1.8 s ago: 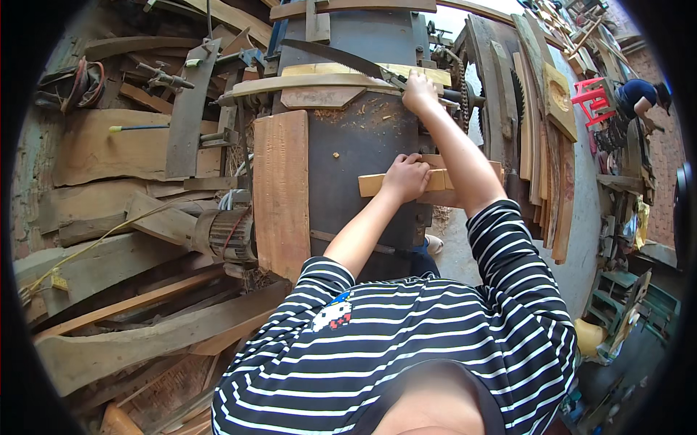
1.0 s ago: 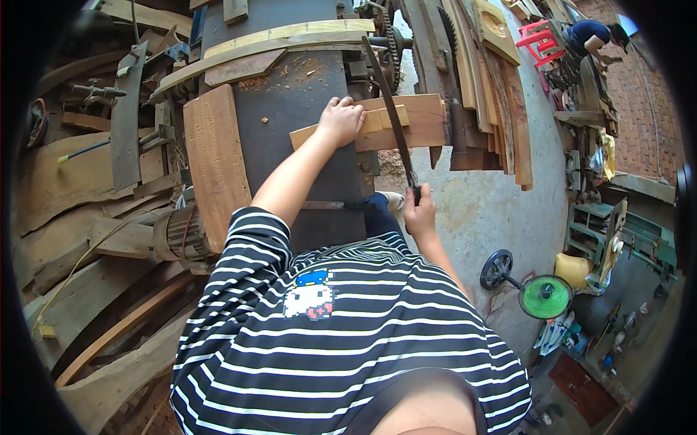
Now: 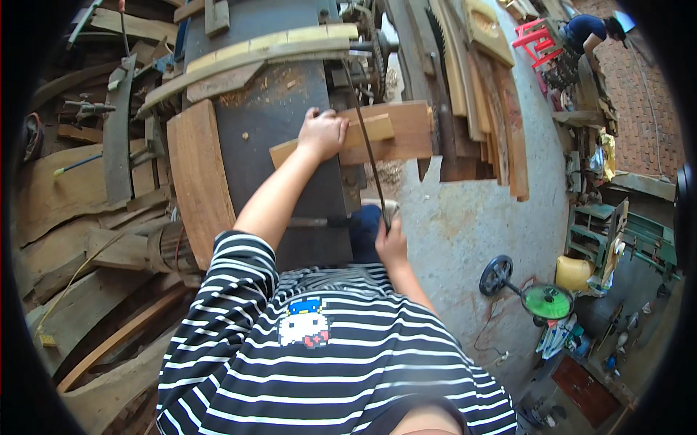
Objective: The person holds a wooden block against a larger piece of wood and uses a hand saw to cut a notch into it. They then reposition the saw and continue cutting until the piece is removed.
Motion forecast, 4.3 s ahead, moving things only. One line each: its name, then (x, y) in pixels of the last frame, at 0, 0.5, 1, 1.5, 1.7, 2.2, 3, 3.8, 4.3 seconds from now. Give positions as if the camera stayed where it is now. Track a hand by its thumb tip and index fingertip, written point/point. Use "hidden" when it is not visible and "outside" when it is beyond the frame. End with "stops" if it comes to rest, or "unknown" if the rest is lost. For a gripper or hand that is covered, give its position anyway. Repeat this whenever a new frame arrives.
hand saw with long dark blade: (367, 141) (364, 143) (365, 139) (363, 128) (361, 124) (362, 125) (377, 160) (378, 163) (388, 195)
right hand: (383, 223)/(388, 219) (383, 215)/(391, 215) (383, 209)/(389, 208) (381, 201)/(387, 198) (380, 201)/(387, 198) (375, 200)/(383, 193) (389, 235)/(392, 237) (394, 227)/(396, 227) (401, 252)/(403, 251)

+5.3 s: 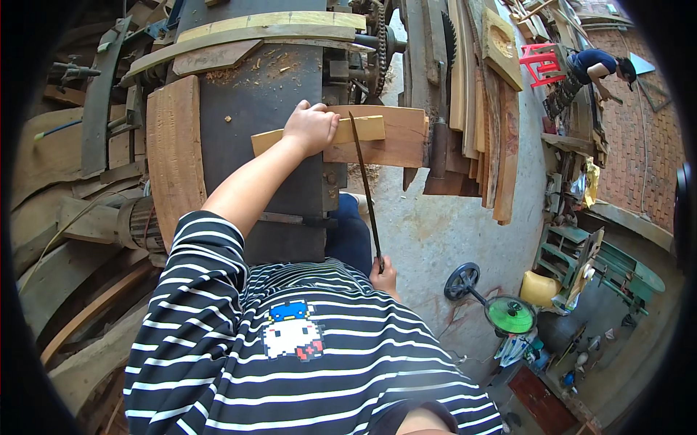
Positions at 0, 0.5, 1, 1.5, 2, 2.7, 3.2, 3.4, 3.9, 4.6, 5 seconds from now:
hand saw with long dark blade: (367, 192) (369, 199) (357, 164) (353, 111) (353, 107) (368, 204) (372, 216) (382, 231) (384, 203) (370, 185) (355, 162)
narrow yellowish wooden block: (319, 134) (319, 133) (316, 130) (319, 126) (320, 129) (318, 131) (318, 129) (319, 124) (321, 127) (307, 122) (316, 127)
left hand: (337, 118)/(328, 125) (337, 118)/(326, 128) (334, 113)/(324, 120) (337, 111)/(327, 119) (339, 112)/(329, 120) (338, 114)/(329, 121) (337, 113)/(327, 121) (340, 110)/(330, 116) (337, 127)/(327, 118) (324, 110)/(322, 110) (335, 114)/(331, 114)
right hand: (375, 258)/(378, 260) (376, 258)/(377, 261) (365, 239)/(370, 238) (359, 185)/(365, 182) (364, 185)/(367, 187) (372, 272)/(376, 273) (378, 284)/(379, 284) (381, 301)/(384, 301) (376, 278)/(379, 278) (371, 253)/(375, 252) (363, 230)/(369, 229)

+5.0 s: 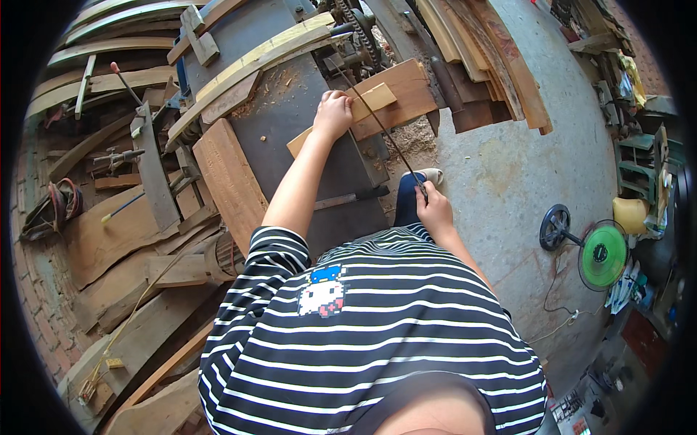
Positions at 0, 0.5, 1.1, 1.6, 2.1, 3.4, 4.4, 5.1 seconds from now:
hand saw with long dark blade: (386, 132) (410, 169) (401, 158) (405, 165) (404, 174) (404, 179) (400, 150) (413, 155)
left hand: (351, 99)/(349, 102) (353, 105)/(353, 109) (350, 102)/(347, 114) (350, 101)/(343, 115) (347, 102)/(341, 115) (345, 103)/(340, 119) (350, 97)/(342, 112) (353, 94)/(349, 106)
right hand: (418, 190)/(423, 188) (441, 237)/(445, 235) (427, 223)/(429, 221) (432, 226)/(435, 223) (427, 225)/(429, 219) (426, 218)/(429, 214) (428, 219)/(432, 217) (437, 230)/(441, 228)

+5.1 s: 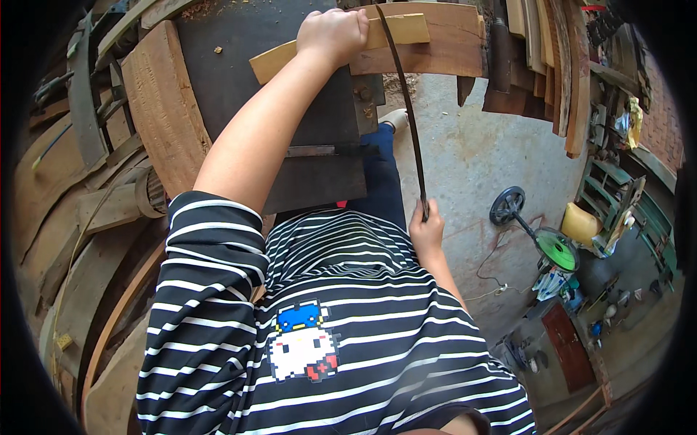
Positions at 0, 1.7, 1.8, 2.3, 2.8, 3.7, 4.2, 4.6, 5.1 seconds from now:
hand saw with long dark blade: (409, 107) (387, 46) (391, 60) (384, 50) (386, 66) (384, 43) (387, 45) (409, 105) (462, 100)
right hand: (416, 202)/(420, 201) (398, 111)/(403, 110) (405, 130)/(409, 128) (401, 129)/(407, 124) (404, 143)/(409, 140) (398, 118)/(404, 117) (404, 130)/(407, 131) (427, 194)/(428, 195) (438, 197)/(435, 202)

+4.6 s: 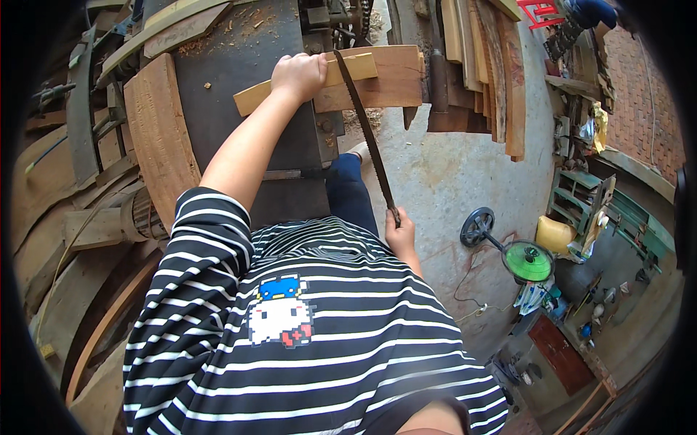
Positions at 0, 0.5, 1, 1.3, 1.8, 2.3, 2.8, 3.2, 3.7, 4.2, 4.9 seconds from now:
hand saw with long dark blade: (368, 135) (412, 125) (395, 110) (384, 113) (390, 115) (382, 126) (375, 133) (365, 129) (369, 133) (363, 111) (357, 100)
left hand: (324, 56)/(313, 68) (327, 59)/(315, 67) (313, 88)/(313, 75) (313, 89)/(313, 74) (334, 76)/(323, 71) (329, 96)/(319, 66) (321, 95)/(321, 63) (316, 86)/(322, 67) (320, 87)/(325, 71) (326, 96)/(327, 70) (330, 92)/(328, 70)
right hand: (389, 212)/(390, 214) (397, 213)/(395, 218) (393, 211)/(394, 215) (395, 212)/(396, 214) (395, 213)/(397, 215) (391, 206)/(394, 209) (386, 206)/(390, 209) (380, 207)/(384, 210) (385, 213)/(390, 216) (382, 194)/(390, 186) (368, 160)/(372, 160)

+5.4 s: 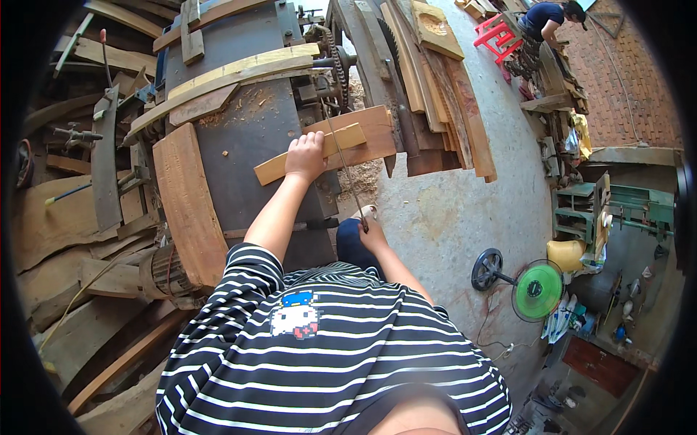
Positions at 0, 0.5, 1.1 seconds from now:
hand saw with long dark blade: (345, 169) (350, 186) (344, 190)
right hand: (358, 225)/(362, 223) (362, 237)/(366, 235) (383, 214)/(382, 209)

